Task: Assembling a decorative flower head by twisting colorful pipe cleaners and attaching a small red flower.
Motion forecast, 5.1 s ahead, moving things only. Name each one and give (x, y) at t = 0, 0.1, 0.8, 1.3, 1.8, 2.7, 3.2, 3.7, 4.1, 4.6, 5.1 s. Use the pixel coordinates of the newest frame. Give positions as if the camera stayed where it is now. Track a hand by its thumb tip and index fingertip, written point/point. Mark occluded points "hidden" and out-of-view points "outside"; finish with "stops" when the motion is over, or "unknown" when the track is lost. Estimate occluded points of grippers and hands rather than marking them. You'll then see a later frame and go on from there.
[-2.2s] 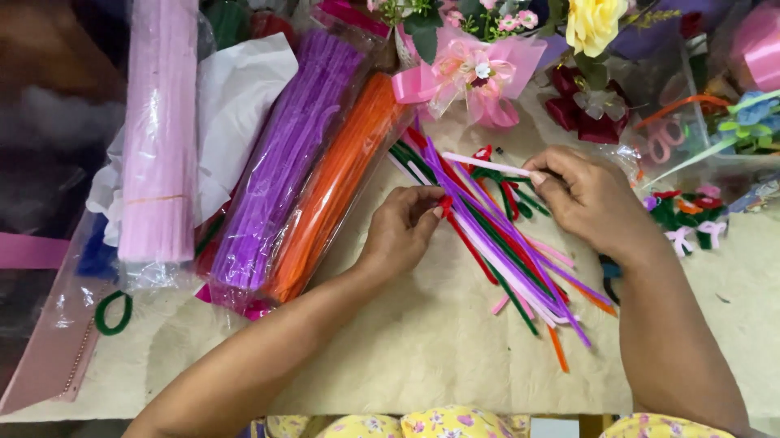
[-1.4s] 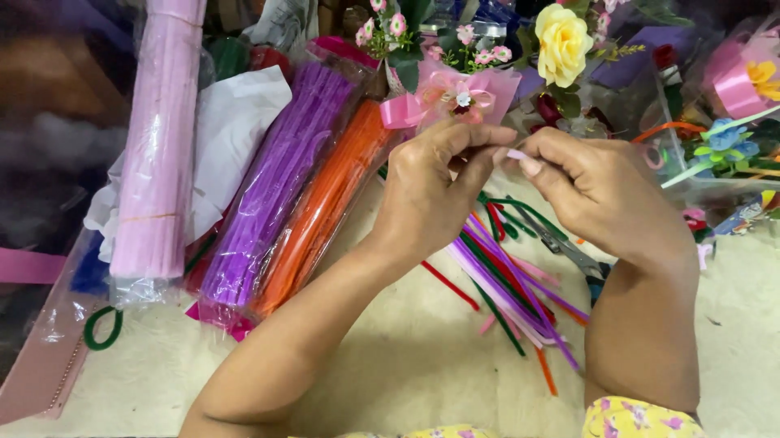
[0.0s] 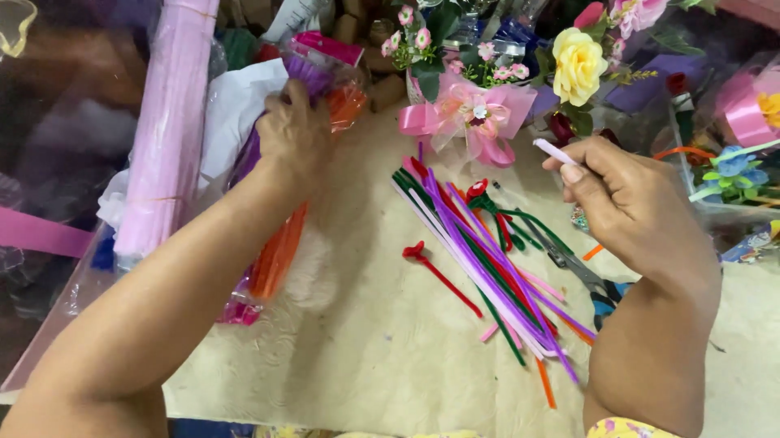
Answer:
pale pink pipe cleaner: (558, 153) (558, 154) (545, 157) (545, 153) (540, 148) (556, 156) (541, 170) (536, 133) (537, 162) (553, 157) (545, 141)
pack of purple pipe cleaners: (266, 158) (264, 165) (284, 178) stops
pack of orange pipe cleaners: (294, 219) (296, 232) (328, 192) stops
left hand: (312, 126)/(313, 118) (333, 134)/(336, 95) (512, 115)/(512, 137) (522, 142)/(522, 140) (501, 140)/(504, 152) (553, 139)/(565, 142) (524, 172)/(526, 175) (534, 119)/(533, 127) (529, 166)/(521, 172) (548, 148)/(546, 163) (543, 128)/(540, 141)
right hand: (569, 168)/(553, 176) (570, 169)/(553, 170) (568, 165)/(566, 186) (560, 163)/(560, 181) (551, 162)/(562, 191) (567, 173)/(550, 185) (557, 173)/(547, 181) (541, 147)/(535, 158) (552, 166)/(543, 174) (558, 164)/(565, 187) (549, 149)/(547, 163)

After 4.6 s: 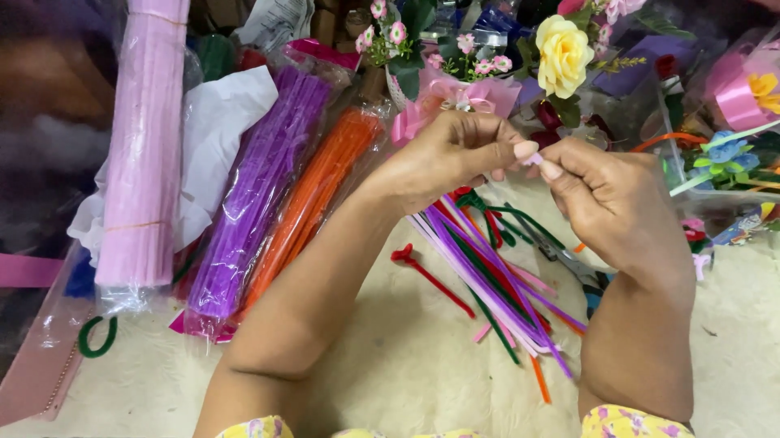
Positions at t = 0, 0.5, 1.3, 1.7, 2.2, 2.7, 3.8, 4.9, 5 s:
pale pink pipe cleaner: (536, 158) (528, 141) (533, 140) (538, 131) (532, 132) hidden hidden (478, 167) (529, 134)
red pipe cleaner flower: (429, 276) (429, 276) (429, 276) (429, 276) (429, 276) (429, 276) (429, 276) (457, 197) (498, 164)
left hand: (531, 152)/(530, 166) (525, 129)/(523, 142) (530, 128)/(531, 140) (532, 127)/(536, 107) (524, 123)/(530, 118) (519, 128)/(519, 117) (515, 141)/(511, 140) (455, 66)/(479, 61) (465, 67)/(492, 96)
right hand: (543, 164)/(551, 188) (533, 149)/(531, 163) (539, 150)/(540, 175) (544, 141)/(534, 147) (539, 136)/(535, 145) (529, 141)/(528, 161) (512, 152)/(526, 175) (486, 186)/(469, 174) (537, 149)/(516, 141)

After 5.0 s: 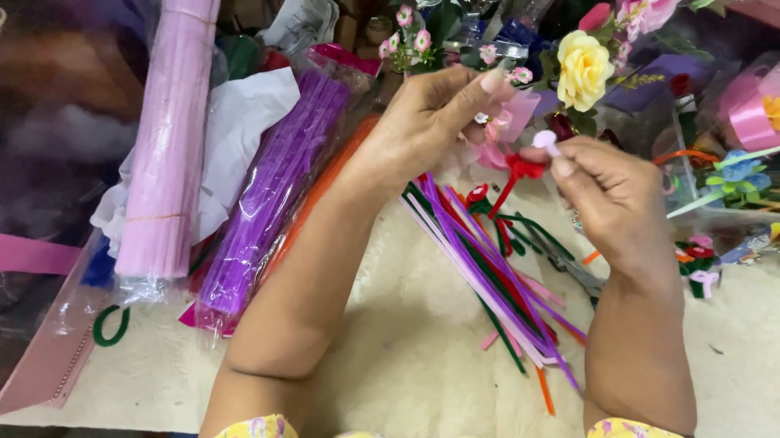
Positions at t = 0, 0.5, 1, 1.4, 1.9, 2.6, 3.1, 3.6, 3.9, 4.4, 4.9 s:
pale pink pipe cleaner: (548, 144) (568, 146) (548, 153) (569, 146) (583, 132) (557, 149) (559, 141) (556, 150) (558, 147) hidden hidden
red pipe cleaner flower: (519, 172) (551, 164) (564, 134) (563, 141) (560, 148) (572, 141) (568, 136) (563, 134) (563, 136) (555, 139) (559, 149)
left hand: (495, 76)/(515, 105) (538, 169)/(556, 151) (545, 150)/(560, 122) (557, 160)/(573, 135) (546, 149)/(568, 129) (564, 145)/(573, 130) (560, 148)/(573, 148) (555, 143)/(562, 152) (549, 130)/(555, 159) (561, 146)/(576, 140) (554, 147)/(563, 161)
right hand: (555, 159)/(534, 150) (574, 160)/(552, 147) (561, 161)/(559, 174) (577, 151)/(568, 179) (582, 148)/(570, 181) (575, 151)/(574, 177) (571, 149)/(567, 168) (573, 153)/(574, 176) (571, 150)/(575, 177) (565, 155)/(567, 182) (558, 160)/(562, 184)

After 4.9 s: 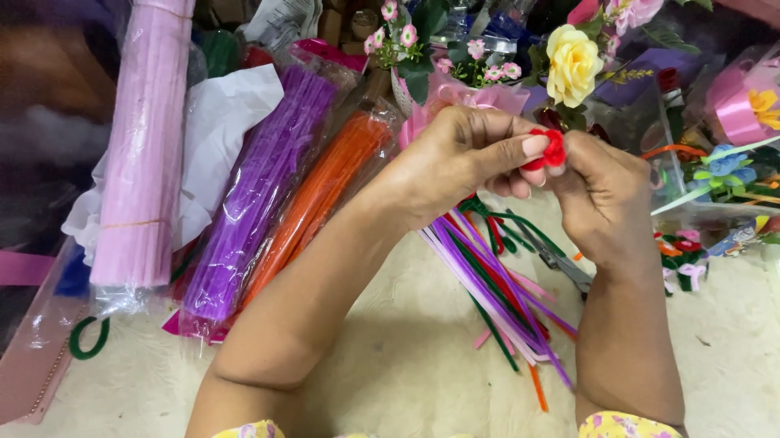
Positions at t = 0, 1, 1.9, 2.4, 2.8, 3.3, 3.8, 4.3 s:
pale pink pipe cleaner: hidden hidden (567, 126) (547, 160) (554, 155) (559, 154) (571, 161) (571, 155)
red pipe cleaner flower: (550, 148) (556, 136) (551, 136) (544, 166) (550, 159) (557, 156) (571, 160) (571, 155)
left hand: (544, 145)/(553, 159) (549, 135)/(559, 130) (549, 130)/(551, 136) (553, 142)/(553, 150) (549, 138)/(559, 147) (542, 150)/(565, 140) (557, 154)/(580, 142) (558, 147)/(572, 135)
right hand: (548, 158)/(552, 182) (569, 151)/(565, 167) (553, 161)/(556, 178) (566, 148)/(570, 146) (567, 146)/(560, 159) (577, 143)/(569, 153) (583, 152)/(580, 152) (585, 147)/(582, 151)

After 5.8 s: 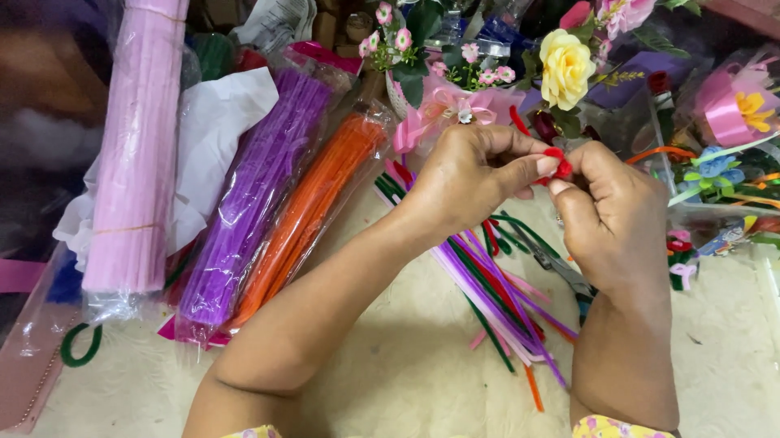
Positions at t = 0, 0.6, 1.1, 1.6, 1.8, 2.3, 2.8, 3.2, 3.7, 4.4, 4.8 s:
pale pink pipe cleaner: hidden (560, 139) (567, 144) (556, 139) (568, 132) (549, 139) (486, 218) (460, 241) (458, 234) (449, 232) (446, 231)
red pipe cleaner flower: (556, 164) (559, 136) (565, 141) (555, 137) (566, 133) (548, 140) (483, 218) (457, 243) (456, 235) (443, 236) (442, 233)
left hand: (553, 161)/(557, 163) (546, 141)/(551, 127) (547, 151)/(555, 141) (546, 143)/(549, 141) (555, 167)/(566, 127) (564, 168)/(571, 170) (498, 251)/(504, 236) (474, 267)/(473, 254) (464, 244)/(462, 243) (462, 238)/(445, 244) (460, 235)/(455, 233)
right hand: (561, 184)/(562, 188) (569, 156)/(580, 128) (584, 153)/(583, 142) (552, 158)/(540, 161) (573, 150)/(554, 154) (549, 162)/(535, 183) (483, 241)/(474, 268) (455, 257)/(454, 282) (470, 249)/(457, 239) (465, 236)/(458, 231) (465, 235)/(448, 227)

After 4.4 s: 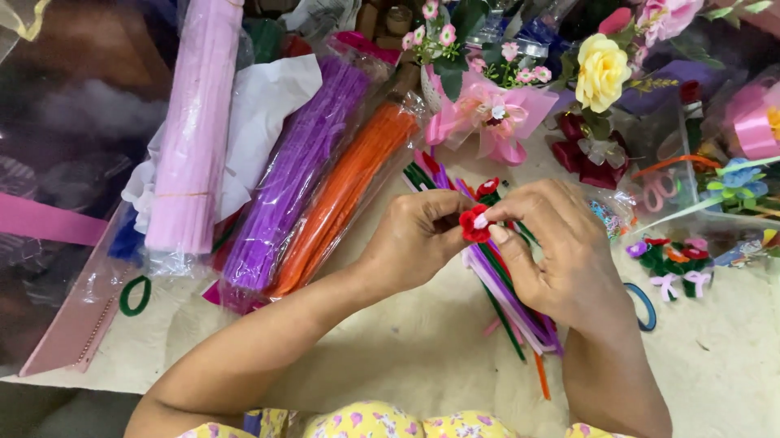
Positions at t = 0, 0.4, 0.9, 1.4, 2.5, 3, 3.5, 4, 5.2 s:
pale pink pipe cleaner: (481, 220) (478, 219) (470, 221) hidden (469, 210) (478, 210) (490, 216) (495, 221) (501, 250)
red pipe cleaner flower: (475, 224) (474, 220) (466, 220) (469, 224) (468, 213) (478, 212) (487, 218) (491, 223) (498, 251)
left hand: (492, 227)/(475, 232) (491, 224)/(485, 223) (477, 219)/(477, 224) (470, 223)/(481, 215) (498, 214)/(506, 197) (488, 212)/(492, 213) (483, 210)/(503, 203) (482, 216)/(490, 205) (491, 248)/(487, 253)
right hand: (499, 224)/(492, 220) (499, 224)/(482, 215) (487, 228)/(472, 222) (479, 220)/(479, 222) (476, 213)/(457, 221) (480, 226)/(462, 221) (525, 209)/(523, 215) (513, 215)/(506, 221) (515, 238)/(507, 237)

